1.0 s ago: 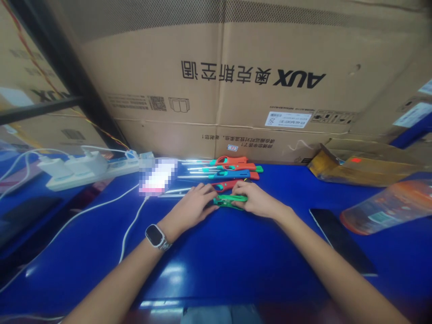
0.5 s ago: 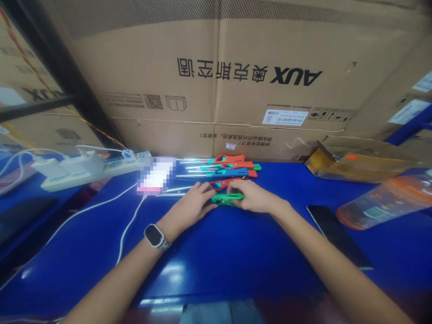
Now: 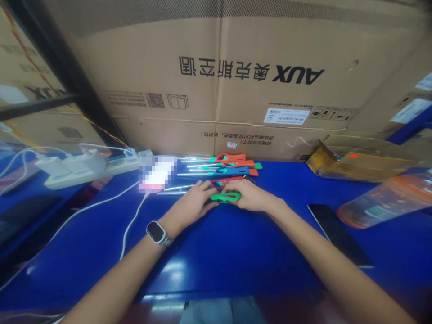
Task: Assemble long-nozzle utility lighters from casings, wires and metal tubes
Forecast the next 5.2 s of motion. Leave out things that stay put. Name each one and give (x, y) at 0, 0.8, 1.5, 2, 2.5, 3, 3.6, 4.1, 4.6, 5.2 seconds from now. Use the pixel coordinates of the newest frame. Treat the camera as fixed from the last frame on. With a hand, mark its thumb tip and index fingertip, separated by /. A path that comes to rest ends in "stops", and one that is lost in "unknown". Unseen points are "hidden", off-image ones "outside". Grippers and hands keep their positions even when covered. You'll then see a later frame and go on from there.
green lighter casing half: (230, 192) (229, 188) (233, 189) (233, 184) (230, 183) (226, 190) (221, 196) stops
left hand: (219, 202)/(221, 198) (220, 204)/(226, 195) (217, 201)/(224, 193) (226, 205)/(225, 188) (208, 196)/(216, 189) (206, 192)/(213, 196) (205, 194)/(205, 190) (204, 194)/(211, 194) (200, 197)/(207, 200) (200, 194)/(205, 195)

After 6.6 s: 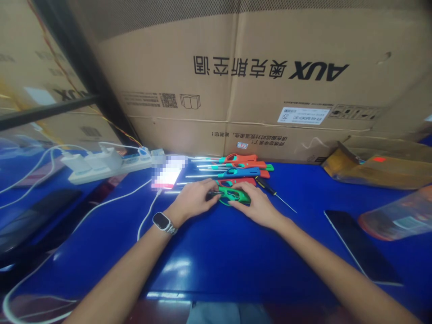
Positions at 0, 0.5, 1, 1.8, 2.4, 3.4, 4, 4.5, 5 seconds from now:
green lighter casing half: (235, 194) (236, 193) (235, 192) (235, 194) (235, 193) (238, 191) (238, 191) (239, 191) (243, 186)
left hand: (218, 196)/(217, 194) (212, 203)/(216, 197) (213, 204)/(217, 199) (215, 201)/(218, 199) (217, 201)/(220, 198) (214, 200)/(219, 196) (215, 198)/(219, 199) stops
right hand: (230, 202)/(231, 191) (230, 201)/(232, 190) (231, 200)/(232, 189) (230, 201)/(231, 189) (230, 201)/(231, 189) (233, 198)/(234, 187) (233, 199)/(234, 187) (233, 199)/(234, 187) (236, 193)/(235, 180)

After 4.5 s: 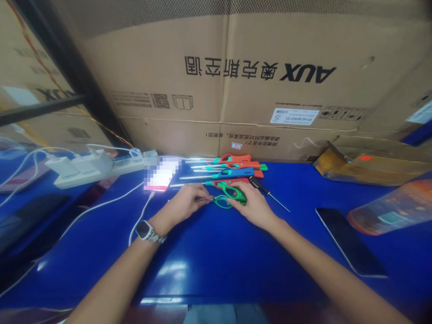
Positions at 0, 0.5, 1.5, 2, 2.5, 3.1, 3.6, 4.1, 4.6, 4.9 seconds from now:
green long-nozzle lighter: (217, 200) (221, 199) (217, 199) (219, 199) (218, 198) (217, 198) (220, 199) (220, 199) (221, 183) (227, 179)
green lighter casing half: (233, 192) (236, 187) (228, 201) (230, 199) (228, 199) (229, 198) (226, 198) (227, 199) hidden hidden
left hand: (211, 200)/(214, 204) (211, 197)/(214, 203) (208, 201)/(213, 196) (219, 200)/(217, 198) (220, 202)/(222, 196) (219, 201)/(220, 197) (220, 201)/(226, 197) (220, 201)/(223, 197) (215, 175)/(211, 180) (228, 165)/(235, 176)
right hand: (227, 200)/(228, 187) (230, 194)/(229, 181) (226, 208)/(219, 195) (225, 208)/(221, 198) (226, 209)/(226, 198) (230, 202)/(227, 200) (228, 203)/(226, 199) (228, 204)/(228, 201) (224, 193)/(225, 197) (224, 186)/(222, 192)

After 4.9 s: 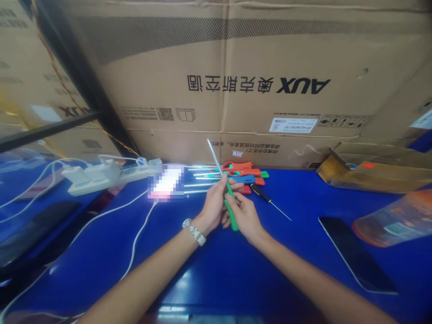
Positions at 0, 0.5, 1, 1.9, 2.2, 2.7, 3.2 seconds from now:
green long-nozzle lighter: (227, 187) (231, 186) (234, 195) (235, 194) (234, 195) (232, 193) (224, 191)
left hand: (228, 173)/(235, 183) (237, 189)/(234, 193) (234, 200)/(237, 199) (235, 200)/(239, 197) (236, 200)/(235, 200) (233, 198)/(235, 199) (226, 173)/(227, 177)
right hand: (224, 194)/(223, 200) (240, 188)/(244, 198) (240, 186)/(244, 195) (241, 187)/(242, 190) (241, 185)/(243, 191) (237, 185)/(239, 190) (227, 196)/(227, 204)

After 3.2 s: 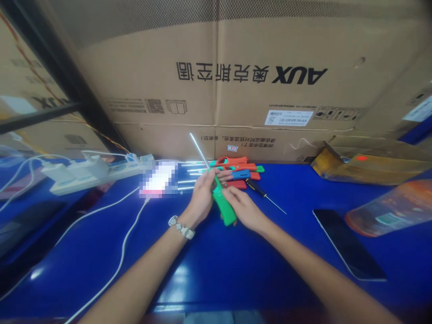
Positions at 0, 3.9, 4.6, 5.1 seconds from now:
left hand: (219, 168)/(221, 172) (206, 166)/(216, 172) (205, 161)/(215, 170) (217, 165)/(218, 172)

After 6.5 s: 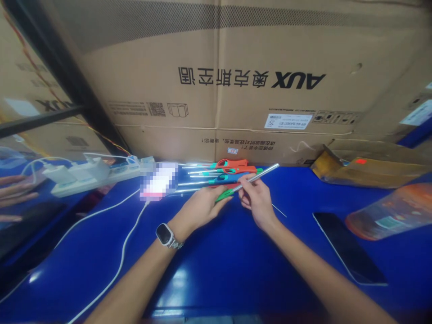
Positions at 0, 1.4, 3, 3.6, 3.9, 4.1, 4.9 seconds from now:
green long-nozzle lighter: (228, 193) (218, 191) (224, 209) (224, 212) (215, 214) (215, 214) (220, 209)
black and yellow screwdriver: (274, 206) (274, 206) (259, 195) (250, 209) (234, 212) (233, 205) (229, 190)
left hand: (231, 201)/(235, 195) (219, 174)/(224, 182) (230, 182)/(229, 192) (223, 190)/(221, 201) (213, 193)/(207, 208) (215, 196)/(211, 216) (217, 216)/(217, 220)
right hand: (240, 179)/(239, 181) (219, 208)/(232, 213) (254, 196)/(255, 189) (234, 205)/(236, 199) (214, 219)/(216, 212) (217, 218)/(224, 211) (218, 199)/(223, 194)

